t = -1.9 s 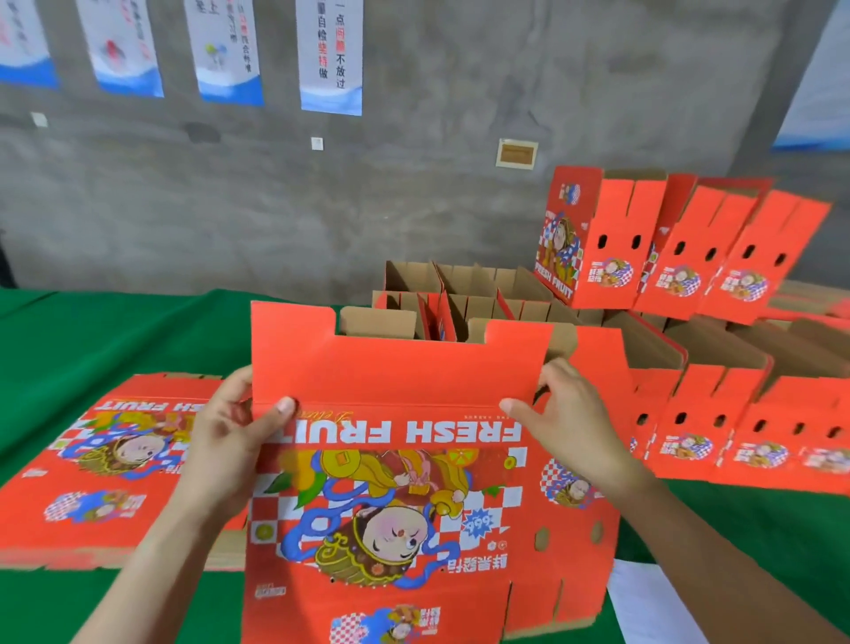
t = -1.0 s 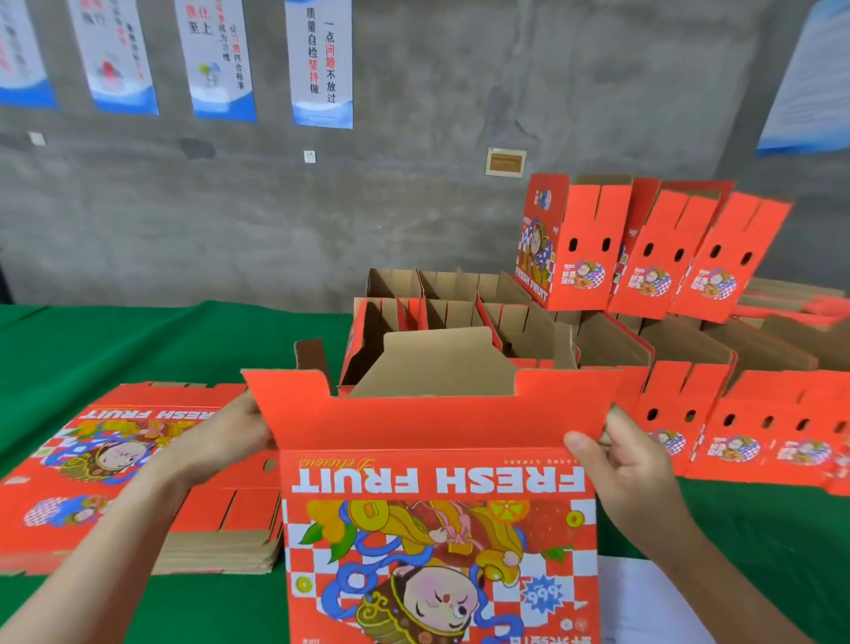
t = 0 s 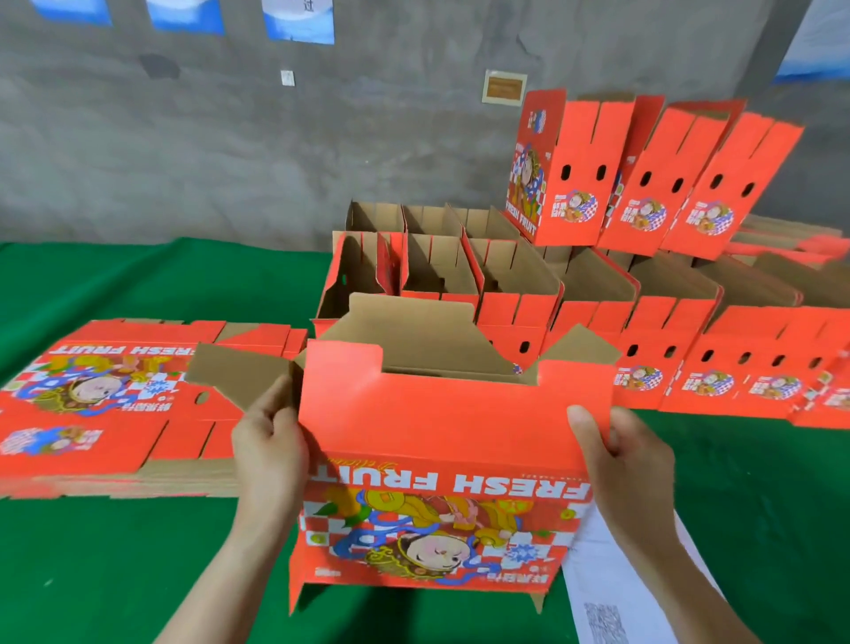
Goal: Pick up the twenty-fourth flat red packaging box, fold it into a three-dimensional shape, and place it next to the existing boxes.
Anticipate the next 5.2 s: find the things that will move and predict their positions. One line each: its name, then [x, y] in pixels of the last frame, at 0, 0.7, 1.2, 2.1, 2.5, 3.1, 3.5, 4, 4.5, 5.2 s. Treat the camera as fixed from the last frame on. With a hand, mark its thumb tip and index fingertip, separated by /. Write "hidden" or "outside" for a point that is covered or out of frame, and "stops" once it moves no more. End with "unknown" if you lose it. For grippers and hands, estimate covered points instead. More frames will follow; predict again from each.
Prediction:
red fresh fruit packaging box: [442, 458] [442, 459] [450, 455] [455, 460] [454, 471] [456, 477] [455, 475] [456, 474] [456, 473] [440, 363]
left hand: [285, 412]/[296, 370] [320, 416]/[321, 347] [374, 424]/[390, 409] [381, 373]/[402, 330] [391, 357]/[406, 368] [408, 410]/[388, 362] [404, 402]/[387, 360] unknown
right hand: [568, 408]/[618, 457] [543, 431]/[558, 369] [515, 409]/[514, 337] [531, 401]/[546, 353] [537, 405]/[522, 380] [515, 413]/[520, 369] [512, 409]/[517, 371] unknown

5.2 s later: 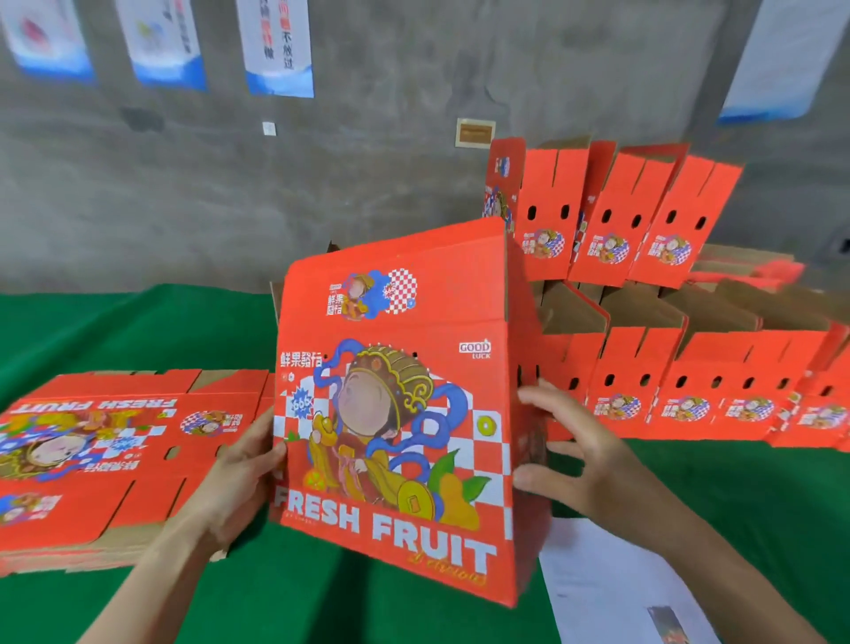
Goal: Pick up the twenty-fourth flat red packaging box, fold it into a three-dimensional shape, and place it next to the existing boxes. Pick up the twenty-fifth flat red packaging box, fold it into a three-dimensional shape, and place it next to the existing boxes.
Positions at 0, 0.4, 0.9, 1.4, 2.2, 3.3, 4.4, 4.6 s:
red fresh fruit packaging box: [405, 412] [417, 319] [440, 229] [450, 182] [470, 214] stops
red fresh fruit packaging box: [113, 454] [113, 454] [113, 454] [113, 454] [113, 454] [90, 448] [133, 451] [203, 440]
left hand: [289, 445]/[302, 402] [317, 354]/[299, 312] [413, 267]/[403, 234] [424, 293]/[414, 265] [425, 317]/[410, 288] [126, 448]/[111, 455] [4, 431]/outside [45, 396]/[50, 403]
right hand: [504, 479]/[511, 391] [498, 427]/[510, 350] [441, 297]/[449, 246] [438, 231]/[446, 196] [456, 264]/[458, 218] [247, 402]/[242, 394] [305, 405]/[295, 405] [386, 406]/[376, 410]

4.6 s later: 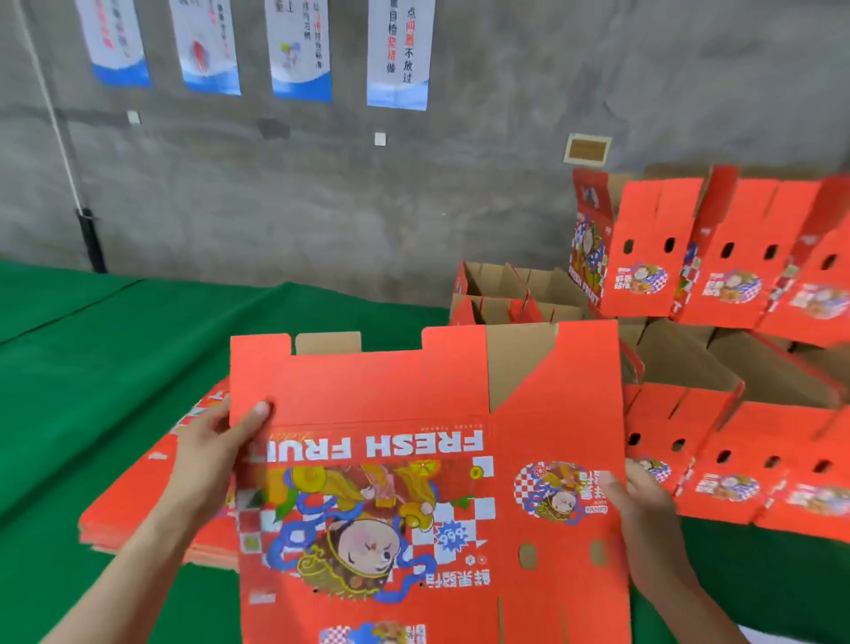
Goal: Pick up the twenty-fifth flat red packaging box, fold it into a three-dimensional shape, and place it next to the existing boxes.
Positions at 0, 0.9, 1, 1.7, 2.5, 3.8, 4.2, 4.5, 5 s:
red fresh fruit packaging box: [432, 491] [507, 519] [517, 520] [530, 516] [542, 539] [507, 534] [512, 552] [512, 552] [517, 561]
left hand: [263, 408]/[269, 416] [455, 470]/[460, 446] [428, 427]/[456, 453] [488, 481]/[503, 497] [553, 501]/[495, 398] [554, 453]/[586, 396] [538, 456]/[587, 462] [599, 496]/[579, 461] [590, 514]/[560, 429]
right hand: [599, 474]/[587, 476] [701, 480]/[697, 473] [724, 481]/[710, 462] outside [826, 554]/[836, 494] [799, 553]/[749, 542] [782, 503]/[797, 504] [722, 499]/[705, 460] [703, 514]/[698, 454]

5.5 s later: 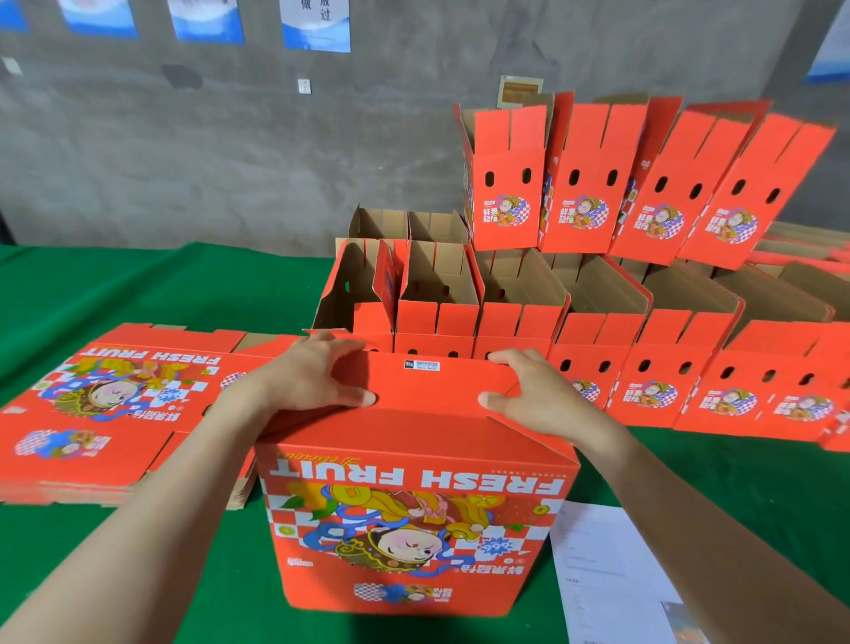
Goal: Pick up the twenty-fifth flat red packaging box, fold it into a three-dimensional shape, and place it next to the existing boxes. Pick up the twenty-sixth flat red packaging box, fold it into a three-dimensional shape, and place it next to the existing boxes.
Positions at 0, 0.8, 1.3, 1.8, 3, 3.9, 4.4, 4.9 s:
red fresh fruit packaging box: [418, 478] [420, 474] [432, 421] [414, 406] [409, 152] [439, 171] stops
left hand: [375, 398]/[368, 336] [296, 425]/[300, 436] [308, 442]/[291, 442] [310, 411]/[323, 398] [383, 236]/[379, 184] [413, 240]/[410, 209] [330, 218]/[323, 189] [164, 422]/[155, 394]
right hand: [477, 391]/[486, 350] [539, 490]/[532, 491] [577, 498]/[568, 396] [512, 511]/[507, 421] [404, 193]/[395, 154] [436, 234]/[425, 189] [363, 210]/[366, 197] [250, 369]/[240, 365]

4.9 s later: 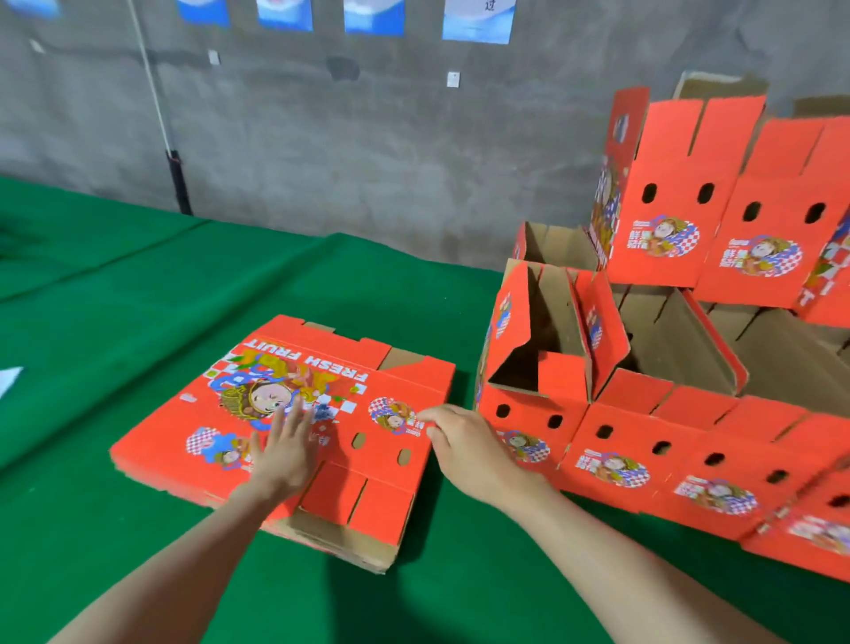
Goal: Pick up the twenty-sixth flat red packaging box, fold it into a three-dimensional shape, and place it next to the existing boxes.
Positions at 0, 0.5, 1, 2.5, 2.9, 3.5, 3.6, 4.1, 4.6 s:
red fresh fruit packaging box: [299, 425] [301, 510] [337, 471] outside outside outside outside outside outside
left hand: [316, 445]/[310, 409] [312, 485]/[298, 444] [235, 416]/[198, 413] [437, 451]/[451, 412] [503, 519]/[573, 534] [519, 586]/[483, 479] [546, 605]/[512, 495] [574, 638]/[660, 631] [611, 631]/[698, 508]
right hand: [429, 425]/[415, 413] [441, 504]/[451, 485] [500, 457]/[491, 459] outside outside outside outside outside outside

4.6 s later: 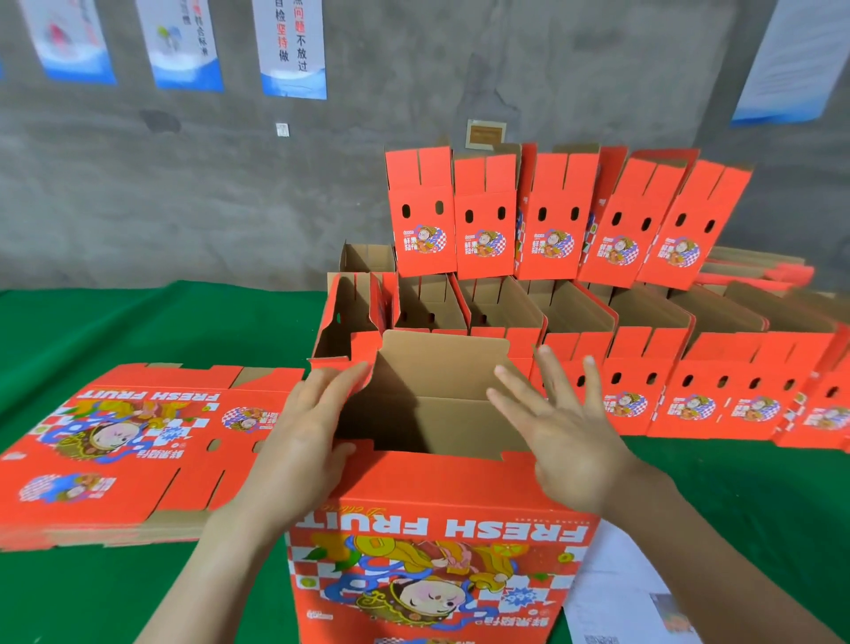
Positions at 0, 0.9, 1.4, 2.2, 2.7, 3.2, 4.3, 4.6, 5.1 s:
red fresh fruit packaging box: [438, 505] [434, 495] [433, 510] [437, 509] [441, 506] [445, 503] [624, 256] [718, 240] [827, 253]
left hand: [344, 446]/[363, 360] [368, 417]/[377, 353] [388, 425]/[378, 408] [393, 443]/[377, 377] unknown
right hand: [547, 438]/[488, 368] [506, 446]/[488, 444] [507, 425]/[506, 394] [493, 439]/[501, 388] unknown

